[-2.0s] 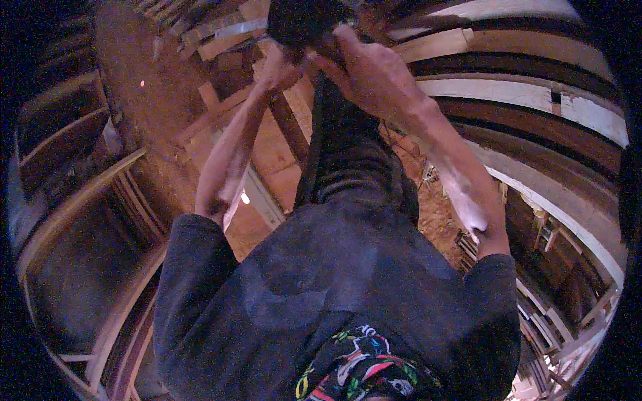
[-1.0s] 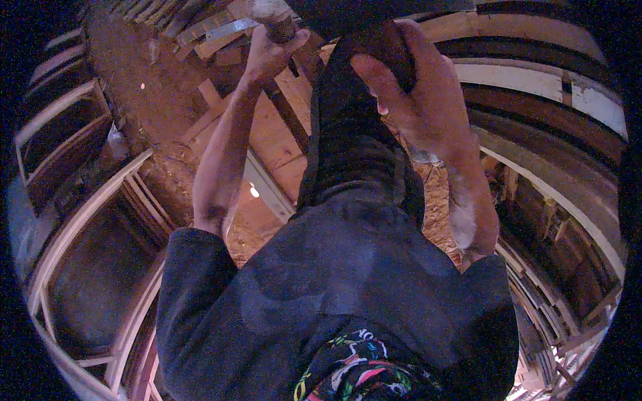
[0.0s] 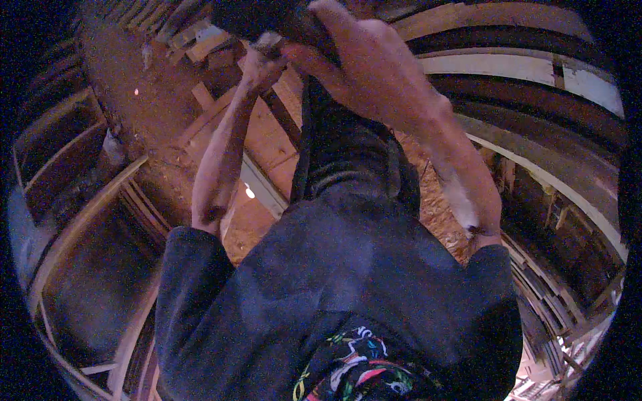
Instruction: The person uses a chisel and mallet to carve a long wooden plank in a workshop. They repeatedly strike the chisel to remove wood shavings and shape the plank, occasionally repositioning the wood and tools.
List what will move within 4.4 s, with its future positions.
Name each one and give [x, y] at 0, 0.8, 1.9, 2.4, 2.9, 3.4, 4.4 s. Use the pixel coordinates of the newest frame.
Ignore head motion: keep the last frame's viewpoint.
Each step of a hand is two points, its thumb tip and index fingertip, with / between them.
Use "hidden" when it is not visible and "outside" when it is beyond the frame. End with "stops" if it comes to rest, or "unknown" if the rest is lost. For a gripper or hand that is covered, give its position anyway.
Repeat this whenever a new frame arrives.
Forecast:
hatchet with dark steel head and wooden handle: [286, 20] [349, 16] [380, 22] outside [314, 16] outside [381, 18]
chisel with worn wooden handle: [268, 48] [290, 51] [269, 4] [283, 11] [284, 18] [285, 23] [273, 8]
left hand: [288, 52]/[286, 39] [306, 56]/[302, 40] [297, 11]/outside [308, 22]/[311, 6] [310, 43]/[309, 24] [303, 22]/[303, 12] [296, 19]/[292, 14]
right hand: [295, 49]/[307, 4] [352, 60]/[375, 33] [360, 58]/[375, 31] [362, 25]/[381, 10] [333, 43]/[341, 14] [339, 3]/outside [368, 55]/[383, 34]

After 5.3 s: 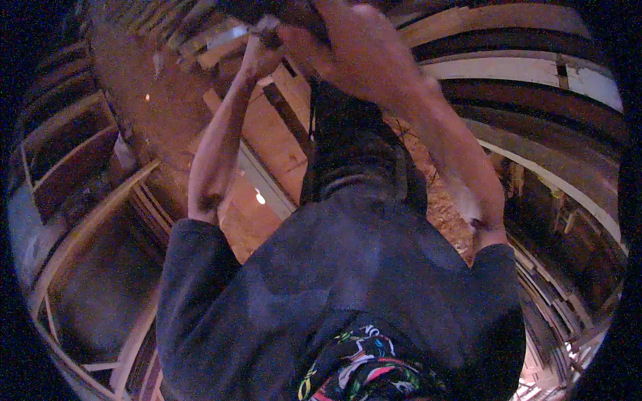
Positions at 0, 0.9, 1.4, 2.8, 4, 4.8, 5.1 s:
hatchet with dark steel head and wooden handle: [291, 10] [280, 12] [257, 33] [294, 17] [315, 15] [373, 9] [319, 5]
chisel with worn wooden handle: [269, 36] [268, 36] [255, 57] [283, 44] [293, 47] [294, 27] [290, 38]
left hand: [293, 41]/[292, 30] [291, 41]/[290, 30] [283, 50]/[280, 39] [303, 46]/[303, 31] [315, 47]/[314, 33] [312, 37]/[310, 31] [314, 37]/[310, 23]
right hand: [295, 35]/[316, 10] [271, 36]/[288, 4] [268, 52]/[284, 29] [296, 47]/[310, 20] [324, 47]/[345, 26] [356, 37]/[376, 12] [316, 35]/[335, 17]

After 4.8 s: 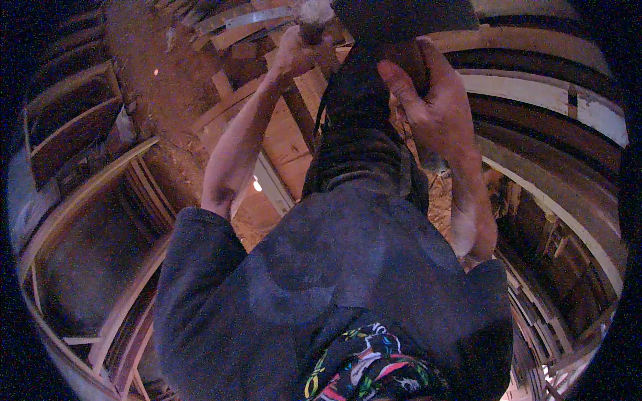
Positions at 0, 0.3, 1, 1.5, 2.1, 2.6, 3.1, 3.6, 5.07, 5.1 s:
hatchet with dark steel head and wooden handle: [399, 36] [343, 18] [339, 30] [356, 34] [300, 33] [325, 5] outside outside outside outside
chisel with worn wooden handle: [312, 28] [306, 40] [269, 24] [287, 37] [276, 17] [267, 3] [287, 15] hidden outside outside
left hand: [329, 41]/[327, 33] [330, 42]/[328, 26] [298, 34]/[297, 21] [308, 45]/[308, 29] [307, 50]/[307, 38] [286, 18]/[286, 9] [302, 29]/[305, 16] [301, 17]/[301, 4] [289, 5]/outside [290, 4]/outside
right hand: [379, 65]/[402, 38] [337, 49]/[358, 31] [332, 61]/[354, 45] [324, 63]/[353, 32] [294, 64]/[321, 42] [305, 36]/[327, 17] [297, 9]/outside [296, 13]/[322, 3] outside outside

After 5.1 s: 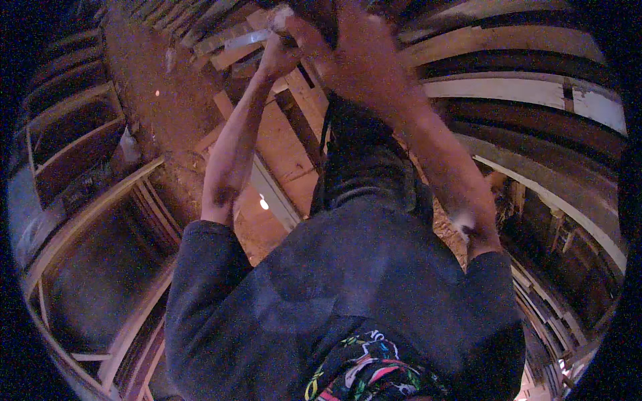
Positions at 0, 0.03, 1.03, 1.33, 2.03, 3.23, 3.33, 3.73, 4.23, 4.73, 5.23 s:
hatchet with dark steel head and wooden handle: [316, 10] [311, 11] [310, 50] [357, 54] [415, 47] [292, 36] [315, 37] [310, 58] [391, 93] [369, 67] [359, 45]
chisel with worn wooden handle: [285, 32] [285, 35] [288, 35] [289, 35] [314, 34] [282, 60] [291, 58] [291, 73] [286, 39] [296, 60] [303, 56]
left hand: [308, 41]/[308, 27] [310, 41]/[310, 27] [314, 64]/[315, 51] [310, 46]/[311, 34] [333, 51]/[331, 37] [301, 64]/[302, 49] [304, 68]/[304, 53] [307, 71]/[308, 60] [309, 56]/[305, 52] [316, 72]/[314, 66] [322, 69]/[322, 54]
right hand: [297, 37]/[323, 12] [296, 36]/[324, 14] [315, 76]/[333, 58] [349, 82]/[363, 59] [369, 44]/[381, 26] [292, 69]/[317, 45] [299, 70]/[324, 45] [312, 90]/[336, 68] [365, 125]/[378, 119] [350, 98]/[373, 73] [334, 73]/[355, 46]

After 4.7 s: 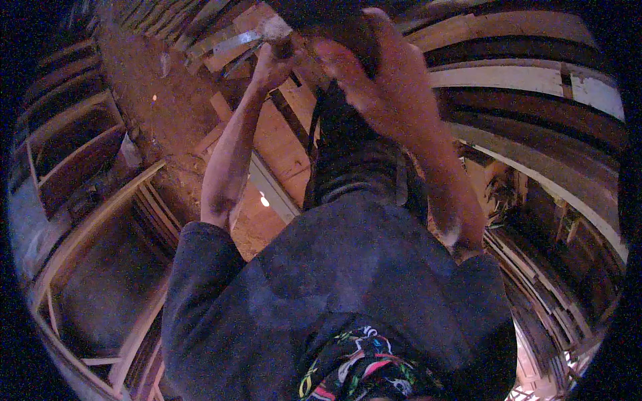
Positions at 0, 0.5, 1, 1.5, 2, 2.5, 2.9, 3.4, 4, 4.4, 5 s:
hatchet with dark steel head and wooden handle: [339, 20] [330, 6] [314, 16] [326, 9] [377, 21] [313, 31] [326, 28] [359, 45] [319, 25] [273, 49] [299, 54]
chisel with worn wooden handle: [280, 42] [289, 39] [297, 46] [278, 38] [291, 38] [295, 64] [281, 52] [263, 37] [270, 46] [265, 65] [271, 75]
left hand: [301, 53]/[299, 47] [308, 50]/[307, 36] [312, 50]/[310, 29] [297, 41]/[297, 38] [311, 49]/[305, 43] [313, 56]/[311, 41] [308, 64]/[308, 48] [289, 42]/[287, 43] [293, 52]/[291, 43] [284, 57]/[280, 49] [291, 73]/[288, 64]
right hand: [321, 52]/[346, 28] [305, 34]/[328, 9] [314, 41]/[337, 25] [321, 35]/[351, 31] [356, 55]/[373, 48] [318, 59]/[340, 37] [329, 69]/[346, 49] [335, 90]/[357, 67] [292, 66]/[322, 29] [278, 81]/[298, 45] [283, 104]/[311, 65]

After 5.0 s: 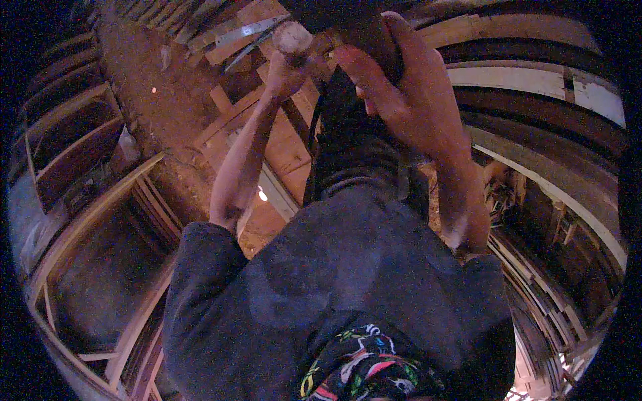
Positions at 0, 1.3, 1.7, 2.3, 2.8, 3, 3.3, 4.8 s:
hatchet with dark steel head and wooden handle: [356, 22] outside outside outside outside outside outside outside
chisel with worn wooden handle: [294, 52] [290, 4] outside outside outside outside outside outside
left hand: [314, 52]/[311, 44] [310, 9]/outside outside outside outside outside outside outside
right hand: [340, 60]/[361, 34] outside [356, 5]/[369, 6] outside/[414, 1] outside outside/[420, 1] outside outside

